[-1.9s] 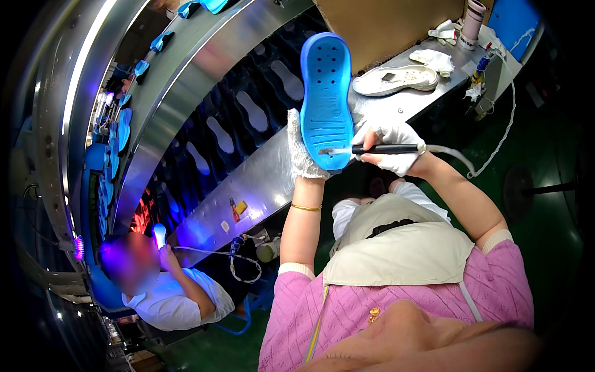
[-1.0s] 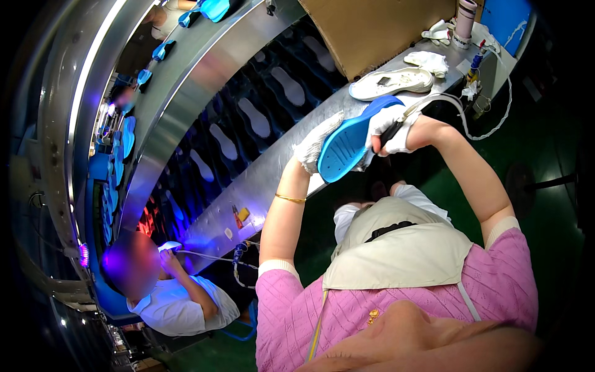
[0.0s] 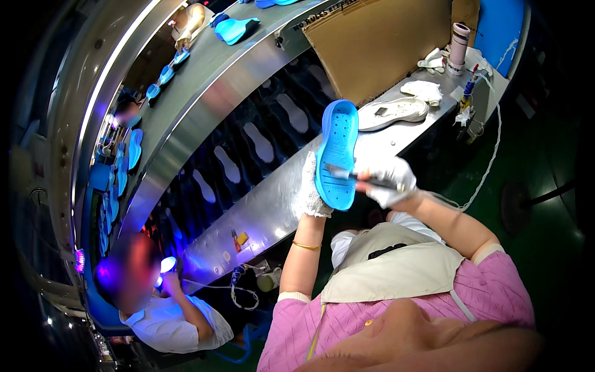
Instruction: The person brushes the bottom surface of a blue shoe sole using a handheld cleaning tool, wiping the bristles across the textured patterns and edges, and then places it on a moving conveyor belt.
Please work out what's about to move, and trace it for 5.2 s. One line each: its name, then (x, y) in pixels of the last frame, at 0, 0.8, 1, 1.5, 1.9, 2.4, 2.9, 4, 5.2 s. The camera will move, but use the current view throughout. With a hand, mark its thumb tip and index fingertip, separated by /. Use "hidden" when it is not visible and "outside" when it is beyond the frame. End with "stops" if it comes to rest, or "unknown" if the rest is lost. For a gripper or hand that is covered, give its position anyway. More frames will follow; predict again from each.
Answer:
blue shoe sole: (337, 154) (223, 86) (200, 57) stops
blue shoe sole: (135, 149) (135, 149) (135, 149) (135, 149) (151, 162) (210, 202) (337, 224) (350, 204) (306, 178)
black-handled brush with hose: (364, 178) (400, 137) (388, 142) (386, 137) (367, 150) (382, 156) (391, 161) (357, 193) (358, 189)
left hand: (308, 155)/(339, 147) (201, 101)/(246, 75) (181, 87)/(181, 77) (136, 148)/(136, 151) (139, 127)/(146, 135) (126, 162)/(151, 174) (291, 203)/(336, 186) (303, 187)/(338, 165) (276, 192)/(309, 158)
right hand: (361, 182)/(364, 174) (397, 143)/(402, 138) (388, 152)/(394, 142) (381, 147)/(382, 136) (362, 158)/(361, 150) (374, 166)/(373, 157) (381, 168)/(383, 162) (354, 194)/(350, 189) (357, 201)/(356, 195)

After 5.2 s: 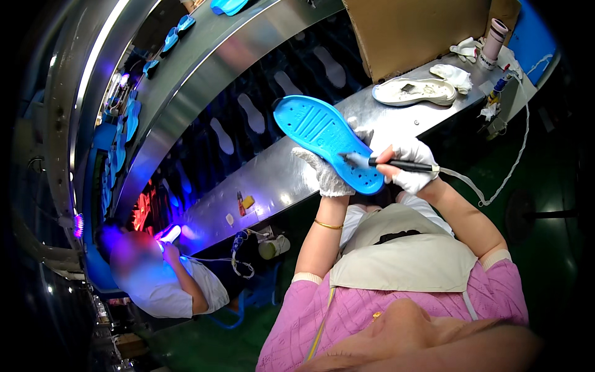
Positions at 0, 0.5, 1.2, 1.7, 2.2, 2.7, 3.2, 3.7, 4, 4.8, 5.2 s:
blue shoe sole: (328, 141) (305, 131) (360, 117) (355, 123) (312, 95) (367, 157) (365, 157) (344, 148) (340, 143) (332, 110) (331, 103)
black-handled brush with hose: (382, 162) (376, 171) (388, 153) (384, 153) (394, 129) (399, 127) (382, 158) (385, 164) (382, 170) (378, 170) (383, 154)
left hand: (294, 152)/(332, 121) (271, 159)/(310, 105) (341, 107)/(362, 102) (354, 94)/(363, 103) (269, 97)/(309, 78) (338, 144)/(371, 133) (328, 141)/(358, 128) (301, 137)/(335, 120) (295, 129)/(335, 113) (305, 132)/(333, 106) (296, 124)/(329, 101)
right hand: (379, 175)/(379, 168) (374, 176)/(378, 168) (389, 169)/(388, 164) (385, 165)/(382, 162) (397, 143)/(399, 140) (393, 131)/(398, 125) (378, 164)/(376, 154) (377, 175)/(376, 166) (375, 175)/(375, 169) (373, 177)/(372, 168) (378, 164)/(377, 156)

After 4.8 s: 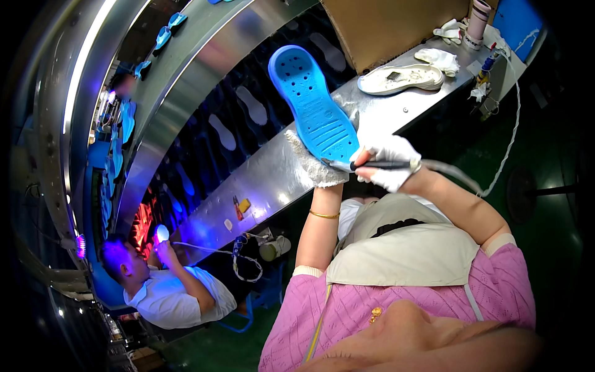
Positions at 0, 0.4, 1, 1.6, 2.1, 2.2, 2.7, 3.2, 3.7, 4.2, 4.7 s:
blue shoe sole: (314, 108) (312, 101) (326, 96) (357, 108) (365, 124) (363, 120) (363, 128) (350, 120) (345, 129) stops
black-handled brush with hose: (365, 165) (369, 148) (367, 143) (372, 146) (398, 130) (395, 130) (407, 85) (385, 129) (401, 75) (385, 128) (395, 115)
left hand: (289, 133)/(316, 103) (280, 125)/(312, 98) (287, 111)/(326, 93) (323, 97)/(347, 103) (341, 106)/(359, 113) (338, 105)/(360, 111) (332, 120)/(373, 117) (316, 123)/(352, 113) (310, 135)/(355, 120) stops
right hand: (361, 171)/(359, 163) (366, 158)/(364, 150) (368, 155)/(366, 149) (374, 160)/(370, 154) (393, 147)/(389, 140) (390, 145)/(387, 138) (397, 92)/(399, 87) (380, 136)/(380, 131) (397, 89)/(398, 77) (387, 133)/(386, 125) (390, 128)/(391, 121)

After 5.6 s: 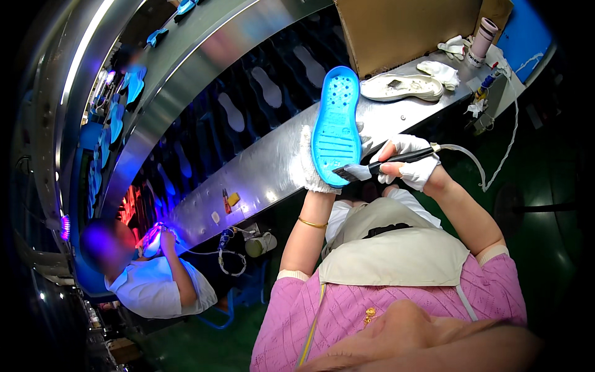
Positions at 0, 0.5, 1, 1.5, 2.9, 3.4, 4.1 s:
blue shoe sole: (337, 127) (338, 128) (346, 134) (344, 136) (339, 142) (340, 145) (301, 124)
black-handled brush with hose: (382, 165) (376, 143) (388, 129) (373, 163) (407, 122) (379, 149) (423, 107)
left hand: (305, 131)/(341, 117) (318, 131)/(346, 119) (355, 142)/(362, 132) (364, 153)/(365, 143) (307, 137)/(351, 131) (302, 151)/(340, 136) (261, 130)/(316, 112)
right hand: (384, 171)/(382, 160) (372, 153)/(371, 145) (383, 139)/(382, 136) (370, 166)/(370, 159) (411, 122)/(410, 115) (374, 152)/(375, 148) (427, 113)/(427, 107)

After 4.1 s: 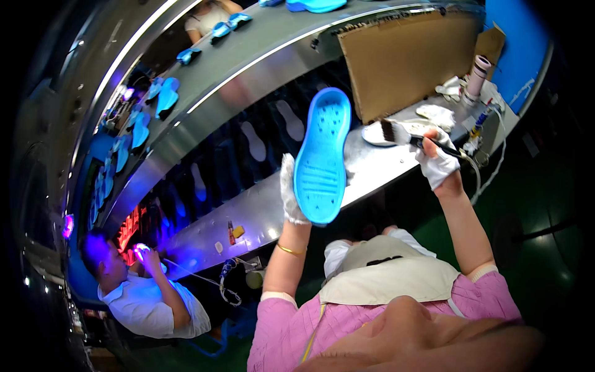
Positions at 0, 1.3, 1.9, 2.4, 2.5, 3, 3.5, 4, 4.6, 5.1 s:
blue shoe sole: (323, 155) (259, 31) (259, 31) (259, 31) (259, 31) hidden hidden hidden hidden hidden
blue shoe sole: (167, 96) (204, 132) (342, 231) (358, 221) (356, 220) (350, 220) (354, 219) (343, 218) (347, 211) (345, 211)
black-handled brush with hose: (424, 142) (402, 183) (383, 204) (379, 191) (379, 188) (399, 167) (381, 190) (394, 181) (369, 203) (372, 199)
left hand: (287, 158)/(335, 146) (125, 154)/(148, 141) (304, 198)/(355, 193) (312, 197)/(344, 183) (312, 196)/(347, 183) (310, 192)/(364, 182) (310, 192)/(347, 181) (299, 196)/(343, 183) (301, 189)/(337, 174) (300, 191)/(332, 178)
right hand: (427, 147)/(427, 142) (396, 198)/(394, 191) (380, 212)/(384, 205) (377, 194)/(377, 187) (376, 192)/(376, 186) (400, 168)/(396, 163) (379, 195)/(377, 188) (392, 188)/(392, 180) (367, 211)/(367, 203) (370, 205)/(371, 196)

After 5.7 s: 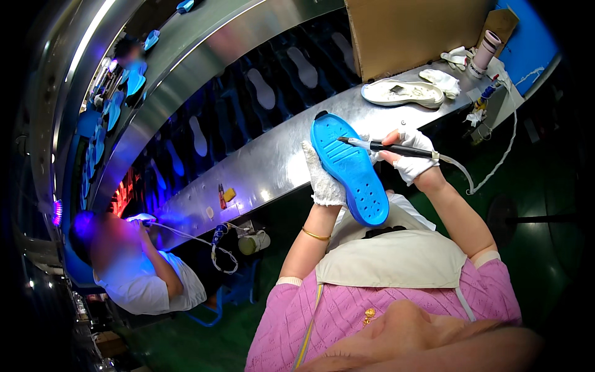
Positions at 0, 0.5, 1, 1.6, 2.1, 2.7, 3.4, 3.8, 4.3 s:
blue shoe sole: (351, 169) (364, 172) (354, 168) (351, 178) (334, 143) (309, 110) (355, 109) (349, 122) (302, 101)
black-handled brush with hose: (383, 147) (376, 136) (369, 165) (379, 187) (374, 178) (380, 147) (383, 155) (380, 144) (395, 120)
left hand: (298, 148)/(344, 132) (323, 156)/(352, 136) (309, 152)/(343, 137) (309, 153)/(357, 141) (302, 149)/(347, 130) (275, 134)/(324, 93) (336, 95)/(363, 102) (346, 95)/(357, 109) (255, 92)/(299, 80)
right hand: (382, 155)/(383, 146) (367, 143)/(373, 135) (363, 167)/(363, 153) (376, 191)/(378, 183) (373, 183)/(374, 176) (379, 156)/(381, 148) (379, 168)/(380, 161) (378, 159)/(378, 154) (390, 131)/(394, 123)

